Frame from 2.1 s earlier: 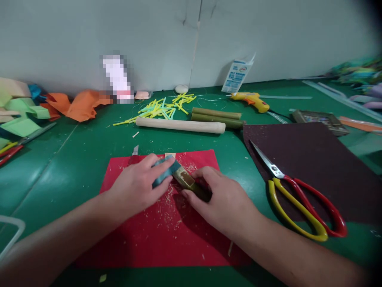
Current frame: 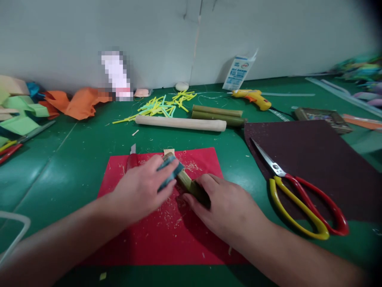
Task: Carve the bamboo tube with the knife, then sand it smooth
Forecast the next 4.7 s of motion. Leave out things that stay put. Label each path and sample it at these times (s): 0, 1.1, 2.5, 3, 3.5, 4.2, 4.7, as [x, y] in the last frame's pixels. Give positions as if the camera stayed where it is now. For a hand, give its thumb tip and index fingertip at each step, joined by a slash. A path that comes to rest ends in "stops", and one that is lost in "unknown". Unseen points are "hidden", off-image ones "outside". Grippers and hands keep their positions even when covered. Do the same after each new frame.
blue sandpaper strip: [169, 172] [171, 171] [174, 177] [173, 185] [171, 184] [165, 169] [167, 169]
left hand: [175, 184]/[180, 165] [172, 187]/[184, 174] [171, 189]/[185, 176] [170, 193]/[185, 181] [170, 192]/[185, 179] stops

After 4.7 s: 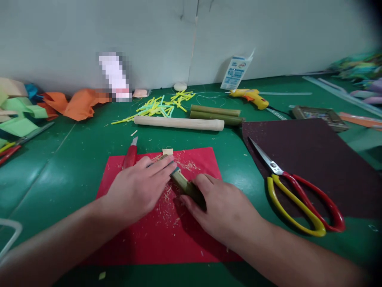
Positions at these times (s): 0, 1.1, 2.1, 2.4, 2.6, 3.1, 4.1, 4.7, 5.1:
blue sandpaper strip: [165, 168] [172, 182] [167, 170] [165, 167] [171, 173] [174, 179] [174, 185] stops
left hand: [168, 190]/[182, 176] [167, 191]/[181, 180] [167, 182]/[180, 170] [166, 175]/[178, 166] [171, 186]/[183, 175] [167, 185]/[181, 175] stops

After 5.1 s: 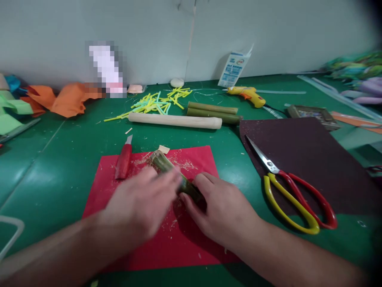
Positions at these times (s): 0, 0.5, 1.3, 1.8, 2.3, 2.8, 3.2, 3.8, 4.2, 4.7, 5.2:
blue sandpaper strip: [173, 183] [172, 182] [170, 184] [169, 182] [170, 184] [174, 187] [170, 185] [164, 168] [166, 171] [164, 166] [164, 166]
left hand: [164, 188]/[178, 177] [163, 187]/[176, 177] [164, 187]/[179, 177] [164, 188]/[178, 175] [163, 189]/[178, 176] [162, 191]/[177, 179] [162, 189]/[177, 177] [162, 185]/[177, 172] [162, 190]/[178, 176] [162, 181]/[177, 169] [165, 176]/[172, 165]

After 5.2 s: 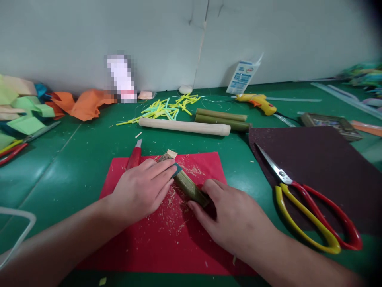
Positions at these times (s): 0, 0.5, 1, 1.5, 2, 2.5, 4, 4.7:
blue sandpaper strip: [171, 170] [178, 186] [168, 169] [179, 184] [177, 186] [169, 174] [172, 174] [183, 196]
left hand: [172, 180]/[179, 169] [173, 192]/[182, 185] [171, 188]/[182, 179] [172, 194]/[185, 186] [171, 194]/[182, 187] [171, 192]/[183, 185] [170, 187]/[181, 177] [174, 198]/[187, 189]

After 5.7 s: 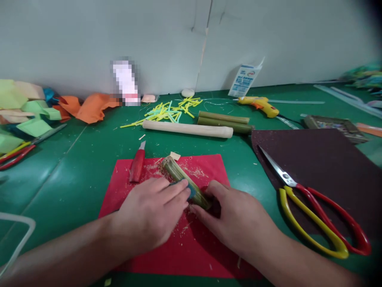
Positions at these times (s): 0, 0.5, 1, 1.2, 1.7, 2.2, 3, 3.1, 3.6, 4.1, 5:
blue sandpaper strip: [182, 191] [174, 174] [174, 175] [184, 193] [173, 170] [181, 185] [171, 174] [172, 173] [174, 169] [184, 186] [178, 181]
left hand: [175, 194]/[186, 186] [176, 189]/[183, 182] [176, 191]/[185, 186] [177, 194]/[186, 188] [174, 190]/[183, 183] [176, 193]/[186, 185] [172, 179]/[182, 175] [174, 180]/[183, 176] [173, 180]/[182, 178] [177, 185]/[184, 184] [178, 185]/[187, 185]

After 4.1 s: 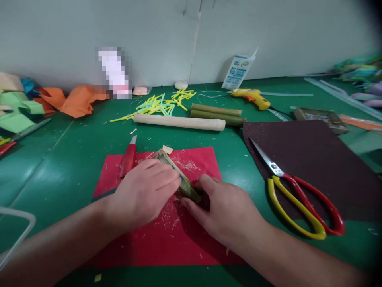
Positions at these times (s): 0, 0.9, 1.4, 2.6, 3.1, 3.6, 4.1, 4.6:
blue sandpaper strip: [177, 180] [170, 176] [162, 160] [170, 171] [179, 183] [168, 167] [178, 182] [168, 164]
left hand: [169, 179]/[177, 178] [170, 180]/[179, 179] [166, 175]/[176, 174] [170, 183]/[179, 181] [170, 186]/[179, 186] [166, 177]/[175, 172] [176, 189]/[181, 187] [171, 176]/[176, 175]

